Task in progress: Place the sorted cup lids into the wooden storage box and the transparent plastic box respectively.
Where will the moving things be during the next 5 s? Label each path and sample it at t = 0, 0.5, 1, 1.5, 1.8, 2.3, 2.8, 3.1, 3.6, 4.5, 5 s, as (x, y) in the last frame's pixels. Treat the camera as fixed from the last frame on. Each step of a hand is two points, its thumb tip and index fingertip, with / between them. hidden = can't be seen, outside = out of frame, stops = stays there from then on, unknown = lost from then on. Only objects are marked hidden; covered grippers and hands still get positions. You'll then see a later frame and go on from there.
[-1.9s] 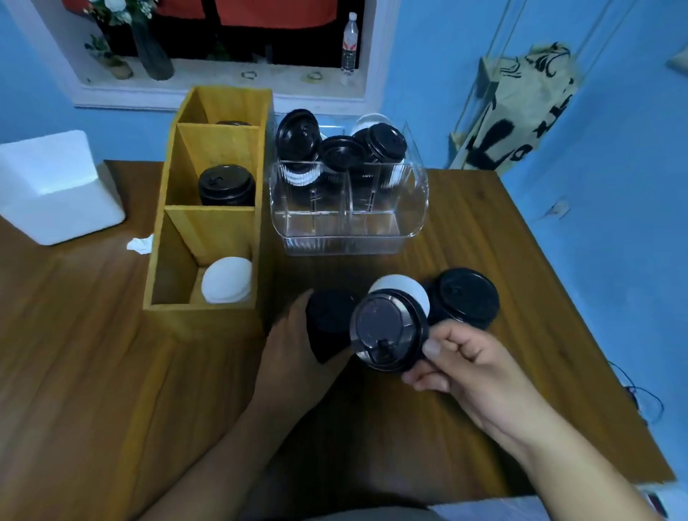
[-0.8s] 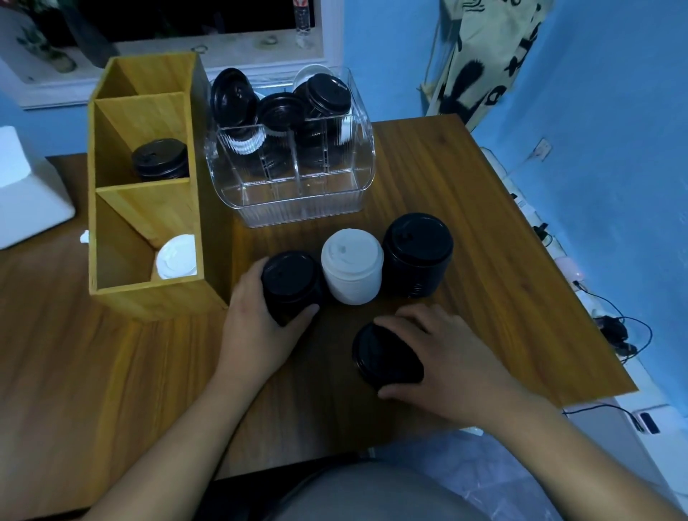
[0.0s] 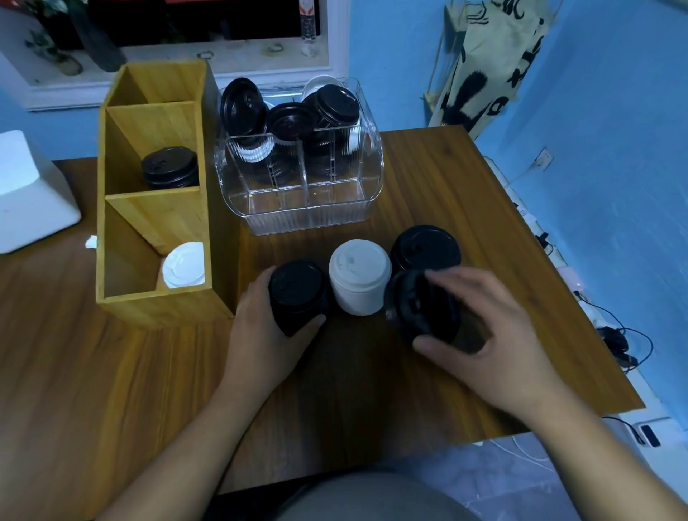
large black cup lid: (423, 306) (427, 251) stops
black cup lid: (338, 103) (338, 103) (338, 103) (337, 100) (338, 100) (356, 293) (388, 360) (391, 362) (383, 364) (377, 356) (296, 289)
left hand: (321, 319)/(278, 266) (321, 319)/(275, 265) (321, 319)/(273, 265) (322, 318)/(273, 261) (324, 319)/(275, 262) (321, 318)/(275, 265) (321, 319)/(274, 267) (321, 318)/(271, 267) (322, 319)/(269, 264) (321, 319)/(269, 265) (321, 320)/(260, 260)
right hand: (417, 341)/(428, 274) (411, 268)/(415, 223) (413, 265)/(417, 225) (329, 114)/(337, 76) (319, 115)/(335, 78) (342, 337)/(337, 255) (385, 394)/(392, 314) (376, 401)/(383, 319) (367, 394)/(371, 323) (356, 388)/(358, 326) (284, 307)/(268, 255)

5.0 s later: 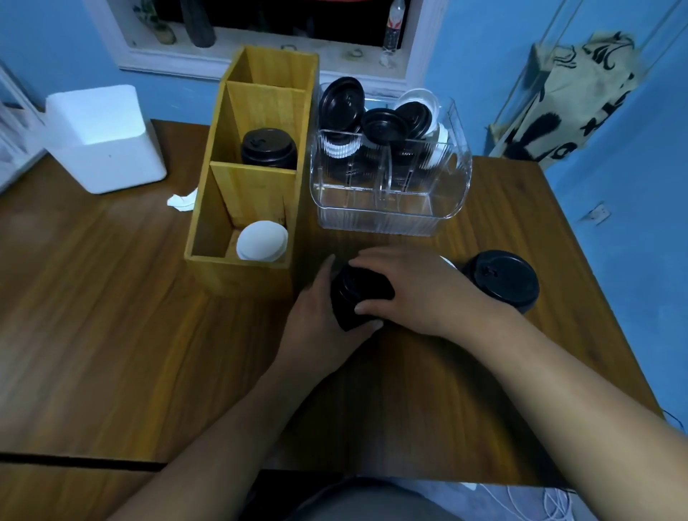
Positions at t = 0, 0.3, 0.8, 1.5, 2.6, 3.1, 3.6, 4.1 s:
black cup lid: (384, 126) (384, 126) (384, 126) (383, 123) (438, 375) (412, 329) (365, 285) (367, 285)
left hand: (381, 323)/(332, 252) (381, 322)/(335, 252) (384, 327)/(355, 262) (386, 318)/(355, 259) (385, 318)/(353, 263) (386, 318)/(361, 269) (385, 323)/(347, 260) (384, 318)/(352, 260)
right hand: (354, 303)/(345, 249) (353, 314)/(346, 272) (348, 306)/(338, 263) (384, 143)/(392, 139) (477, 371)/(474, 352) (412, 361)/(412, 299) (355, 307)/(342, 255) (353, 306)/(346, 257)

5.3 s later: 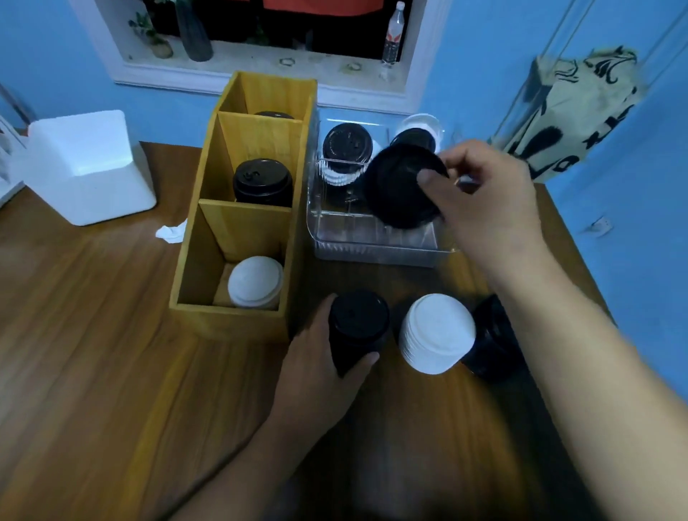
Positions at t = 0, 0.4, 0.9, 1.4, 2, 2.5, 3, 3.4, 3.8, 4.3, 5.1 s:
black cup lid: (405, 186) (462, 403) (451, 432) (471, 439) (358, 320) (364, 324) (361, 317) stops
black cup lid: (414, 143) (414, 143) (414, 143) (414, 143) (414, 143) (414, 143) (413, 149) (411, 146) (450, 204) (435, 436) (424, 429)
left hand: (375, 356)/(334, 292) (375, 360)/(337, 296) (376, 360)/(337, 296) (377, 361)/(337, 297) (382, 364)/(340, 296) (388, 368)/(344, 296) (377, 358)/(332, 292) (377, 358)/(334, 293) (375, 358)/(333, 292) (377, 362)/(337, 299) (380, 362)/(336, 298)
right hand: (422, 177)/(429, 183) (477, 403)/(484, 406) (446, 476)/(465, 421) (456, 476)/(462, 408) (346, 344)/(354, 289) (345, 358)/(352, 295) (423, 164)/(423, 133) (411, 137)/(419, 122) (482, 203)/(487, 176) (461, 435)/(469, 414) (417, 475)/(413, 382)

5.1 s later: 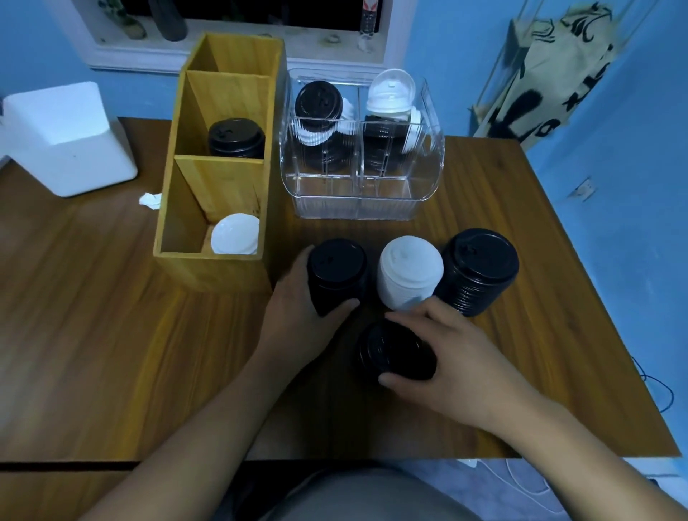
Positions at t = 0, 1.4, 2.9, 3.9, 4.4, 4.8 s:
black cup lid: (396, 351) (340, 263) (340, 263) hidden hidden hidden
black cup lid: (318, 105) (315, 105) (389, 356) (336, 264) stops
right hand: (385, 382)/(383, 310) (311, 88)/(326, 70) (413, 394)/(385, 338) (309, 284)/(323, 230) (304, 282)/(320, 242) (382, 102)/(387, 90)

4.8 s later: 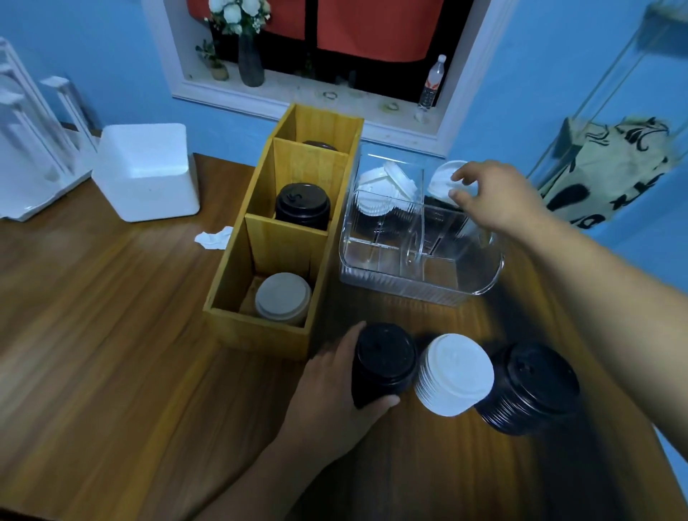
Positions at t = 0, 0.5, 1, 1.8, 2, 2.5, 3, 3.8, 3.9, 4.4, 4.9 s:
white cup lid: (450, 188) (444, 183) (458, 421) (457, 507) (455, 499) (460, 491) (460, 363) stops
white cup lid: (451, 169) (451, 169) (451, 169) (451, 169) (451, 169) (451, 169) (451, 169) (451, 169) (446, 179) (472, 191) (456, 469)
right hand: (449, 192)/(455, 180) (437, 190)/(444, 176) (453, 465)/(458, 429) outside/(439, 473) outside/(475, 472) outside/(451, 438) (441, 381)/(455, 331) (461, 186)/(461, 155) (458, 179)/(457, 148) (501, 195)/(494, 181) (476, 482)/(475, 462)

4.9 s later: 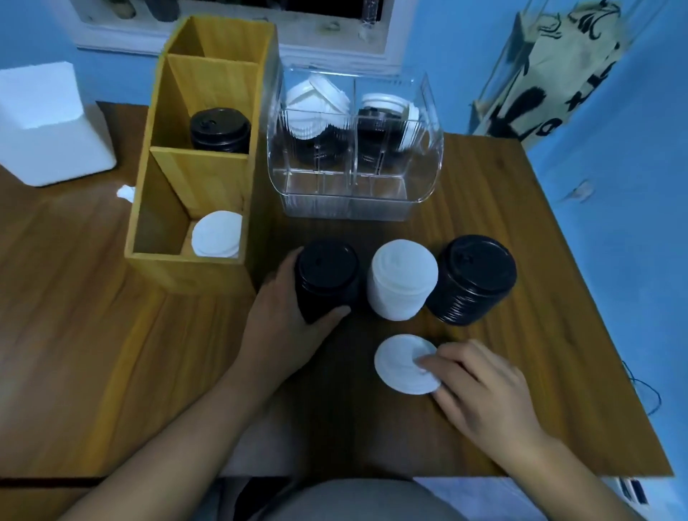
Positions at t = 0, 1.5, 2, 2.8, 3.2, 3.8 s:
white cup lid: (409, 363) (406, 274) (401, 265) stops
white cup lid: (384, 104) (384, 104) (384, 104) (384, 102) (382, 87) (401, 315)
right hand: (428, 370)/(424, 353) (399, 313)/(403, 243) (385, 294)/(392, 242) (389, 108)/(392, 94) (382, 90)/(391, 88) (434, 307)/(413, 296)

